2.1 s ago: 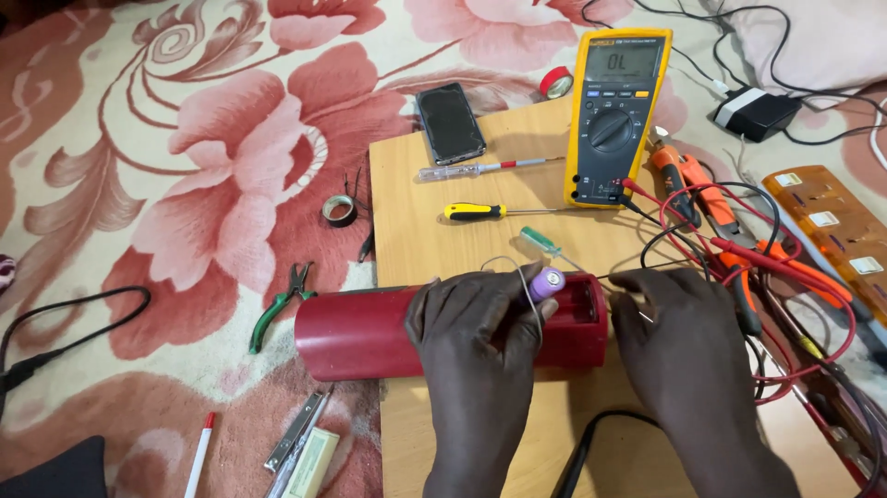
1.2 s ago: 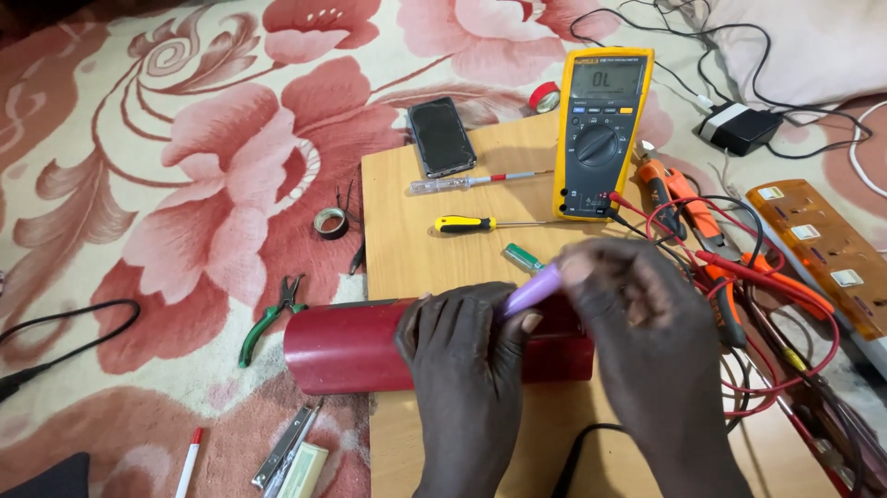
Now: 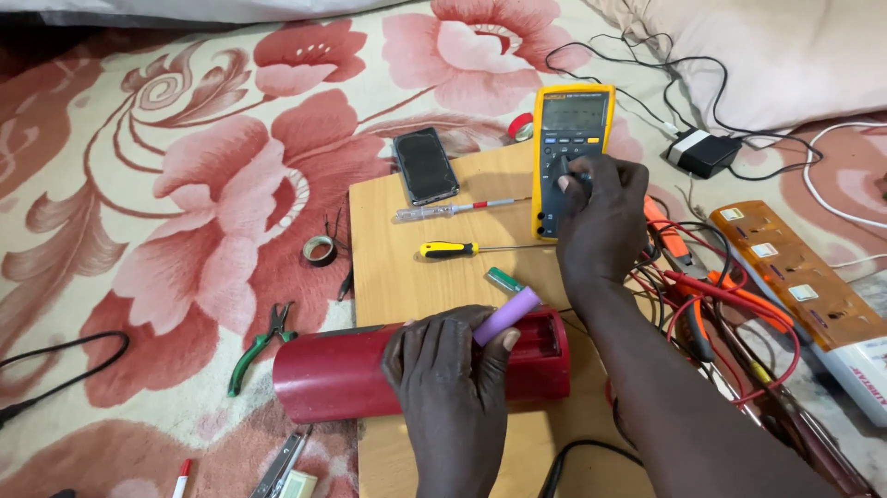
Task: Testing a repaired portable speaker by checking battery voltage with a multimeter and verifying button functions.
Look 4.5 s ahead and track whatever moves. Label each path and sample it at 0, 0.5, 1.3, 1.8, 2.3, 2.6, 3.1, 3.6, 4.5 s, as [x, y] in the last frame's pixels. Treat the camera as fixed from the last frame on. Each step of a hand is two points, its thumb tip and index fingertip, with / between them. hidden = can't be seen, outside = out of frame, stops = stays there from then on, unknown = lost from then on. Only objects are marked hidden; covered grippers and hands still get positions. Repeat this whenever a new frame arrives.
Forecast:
purple cylindrical battery: [506, 315] [506, 317] [503, 317] [504, 316] [503, 317] [503, 317] [506, 317] [494, 319] [480, 332]
black multimeter probe: [552, 481] [552, 481] [552, 481] hidden hidden hidden hidden [549, 497] [573, 417]
left hand: [511, 332]/[488, 322] [511, 330]/[488, 320] [511, 331]/[486, 320] [509, 329]/[486, 321] [509, 330]/[485, 321] [507, 331]/[487, 319] [506, 332]/[488, 320] [489, 340]/[478, 302] [491, 339]/[480, 312]
right hand: [573, 182]/[574, 169] [585, 187]/[571, 173] [518, 191]/[602, 134] [529, 200]/[585, 146] [528, 199]/[587, 146] [527, 200]/[585, 148] [612, 201]/[603, 171] [529, 460]/[514, 445] [581, 432]/[564, 405]

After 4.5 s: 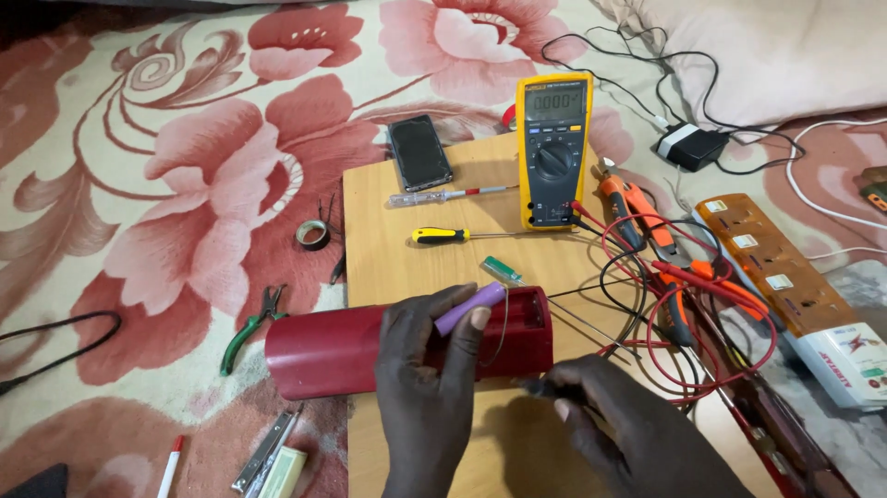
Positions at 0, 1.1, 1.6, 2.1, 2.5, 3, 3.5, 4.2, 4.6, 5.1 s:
purple cylindrical battery: [470, 308] [592, 365] [591, 354] [532, 316] [465, 304] [406, 301] [398, 294] [363, 318] [368, 317] [410, 317]
red multimeter probe: [686, 277] [673, 297] [644, 326] [617, 358] [546, 357] [483, 359] [460, 369] [443, 367] [458, 378] [478, 393]
black multimeter probe: [557, 390] [696, 331] [703, 368] [661, 373] [606, 381] [564, 363] [583, 300] [486, 380] [484, 377] [609, 293]
left hand: [480, 315]/[471, 289] [584, 361]/[576, 315] [595, 364]/[594, 336] [559, 330]/[531, 282] [462, 310]/[479, 283] [397, 301]/[429, 284] [394, 291]/[420, 267] [334, 307]/[383, 310] [343, 308]/[392, 318] [416, 314]/[447, 333]
right hand: [565, 408]/[550, 384] [690, 316]/[702, 302] [653, 353]/[672, 374] [613, 374]/[615, 364] [546, 372]/[554, 378] [499, 359]/[500, 332] [576, 299]/[570, 277] [446, 376]/[467, 393] [444, 380]/[480, 403] [592, 296]/[574, 259]

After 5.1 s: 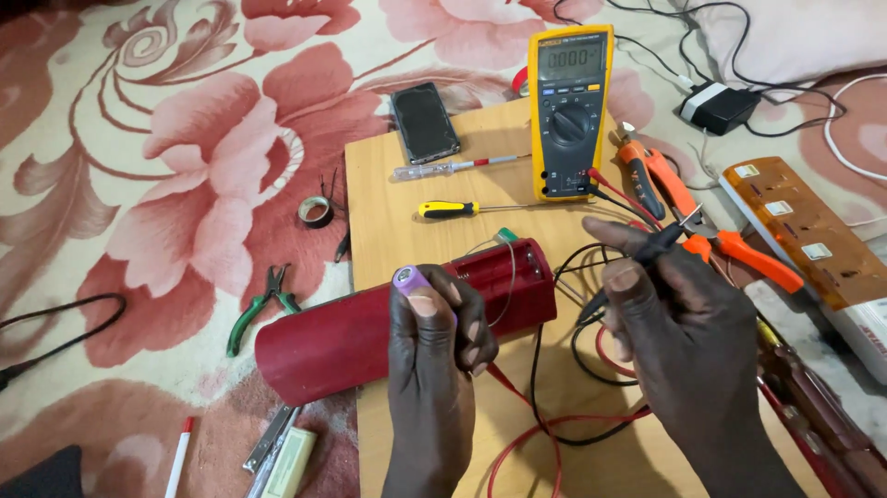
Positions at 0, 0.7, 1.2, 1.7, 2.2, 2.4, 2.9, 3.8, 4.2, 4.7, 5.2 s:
purple cylindrical battery: [420, 292] [523, 306] [527, 314] [525, 313] [519, 314] [519, 314] [517, 317] [517, 317] [515, 319] [507, 295] [407, 282]
red multimeter probe: [493, 371] hidden hidden hidden hidden hidden hidden hidden hidden hidden [496, 347]
black multimeter probe: [643, 259] [619, 246] [608, 260] [602, 262] [601, 264] [604, 264] [606, 264] [602, 266] [603, 264] [624, 245] [531, 380]
left hand: [426, 288]/[459, 308] [541, 305]/[534, 320] [546, 318]/[519, 319] [541, 320]/[518, 316] [536, 322]/[517, 313] [536, 321]/[513, 313] [542, 321]/[516, 308] [541, 319]/[518, 312] [539, 320]/[513, 313] [526, 299]/[521, 327] [382, 275]/[427, 273]
right hand: [617, 265]/[596, 227] [628, 253]/[605, 210] [620, 254]/[603, 258] [616, 252]/[603, 258] [612, 253]/[594, 261] [618, 249]/[600, 260] [620, 251]/[599, 260] [616, 251]/[597, 259] [616, 251]/[600, 263] [630, 268]/[622, 224] [516, 404]/[528, 380]

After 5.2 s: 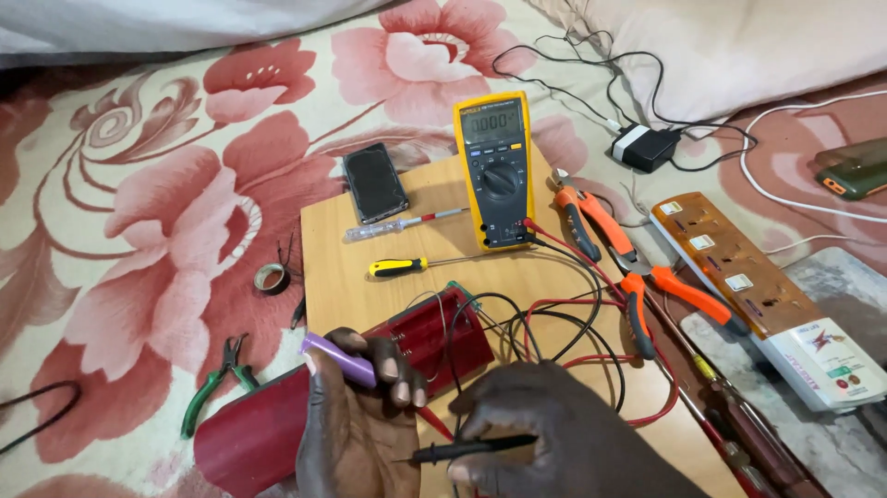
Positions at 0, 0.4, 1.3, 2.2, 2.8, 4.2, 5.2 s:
purple cylindrical battery: [340, 360] [327, 366] [326, 371] [262, 377] [261, 375] [223, 385] [272, 369]
red multimeter probe: [431, 418] [424, 383] [423, 369] [423, 363] [423, 363] [550, 292] [456, 410]
black multimeter probe: [468, 448] [450, 426] [420, 409] [373, 404] [376, 397] [348, 397] [375, 395]
left hand: [314, 355]/[360, 348] [296, 363]/[341, 351] [296, 374]/[346, 348] [226, 378]/[272, 351] [230, 371]/[270, 344] [186, 385]/[233, 357] [241, 366]/[279, 345]
right hand: [452, 476]/[467, 447] [436, 443]/[430, 430] [444, 400]/[438, 379] [538, 349]/[506, 345] [499, 394]/[503, 365] [612, 319]/[602, 321] [458, 415]/[440, 400]

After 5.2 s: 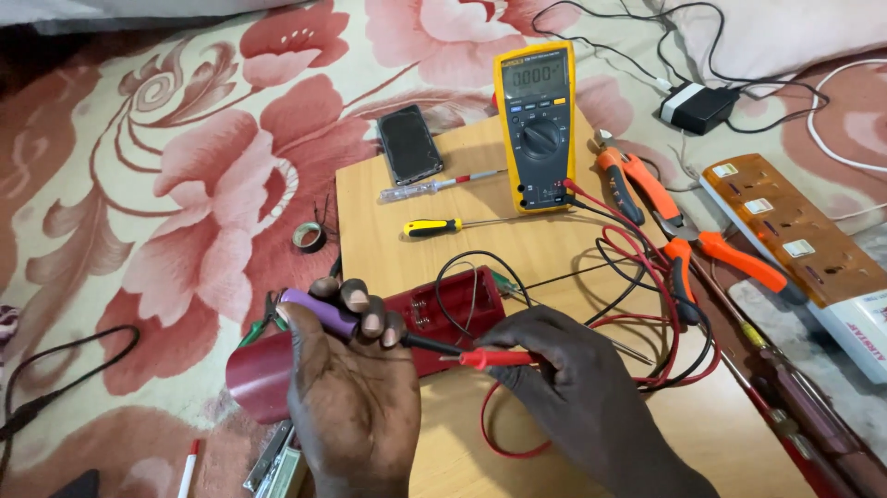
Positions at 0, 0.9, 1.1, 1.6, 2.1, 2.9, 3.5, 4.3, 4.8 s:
purple cylindrical battery: [319, 311] [331, 316] [330, 313] [345, 307] [466, 311] [492, 325] [493, 335] [515, 329] [518, 331]
red multimeter probe: [496, 358] [473, 364] [472, 361] [487, 356] [583, 275] [579, 275] [580, 270] [575, 279] [574, 281]
black multimeter probe: [416, 342] [430, 345] [426, 342] [445, 372] hidden hidden hidden hidden hidden
left hand: [290, 306]/[325, 288] [302, 314]/[346, 283] [306, 315]/[350, 280] [319, 312]/[377, 313] [475, 319]/[489, 319] [492, 332]/[518, 362] [486, 319]/[528, 353] [515, 324]/[546, 360] [520, 329]/[546, 343]
right hand: [495, 366]/[478, 351] [478, 372]/[463, 351] [476, 368]/[457, 349] [485, 379]/[481, 347] [606, 286]/[567, 253] [576, 286]/[557, 278] [582, 276]/[560, 277] [577, 281]/[555, 284] [574, 281]/[554, 282]

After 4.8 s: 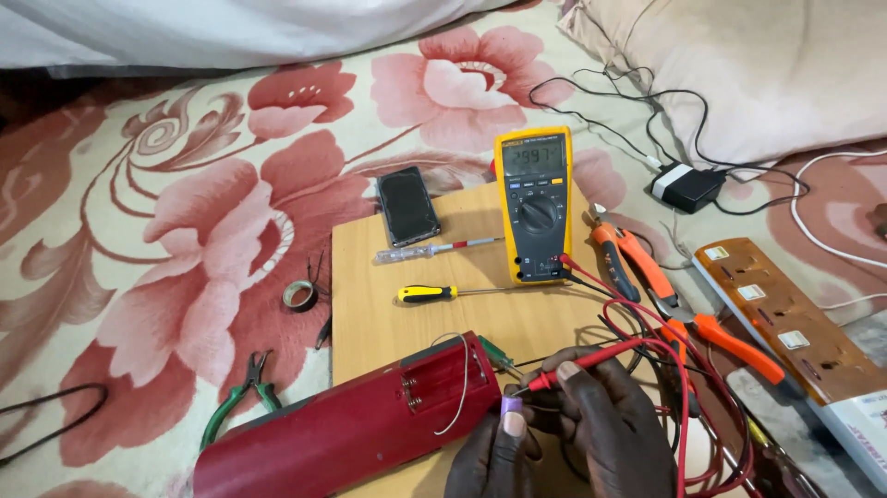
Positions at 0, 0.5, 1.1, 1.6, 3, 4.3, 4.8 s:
purple cylindrical battery: [511, 414] [511, 412] [511, 413] [512, 412] [513, 411] [517, 421] [549, 409]
red multimeter probe: [571, 368] [572, 367] [571, 368] [572, 367] [572, 365] [585, 378] [617, 372]
left hand: [514, 412]/[541, 427] [512, 411]/[540, 426] [511, 412]/[531, 403] [514, 409]/[539, 451] [512, 410]/[540, 428] [534, 427]/[533, 386] [533, 443]/[535, 407]
right hand: [569, 364]/[549, 361] [567, 364]/[553, 358] [568, 365]/[552, 357] [568, 365]/[553, 361] [569, 365]/[554, 362] [529, 385]/[539, 356] [572, 382]/[575, 349]

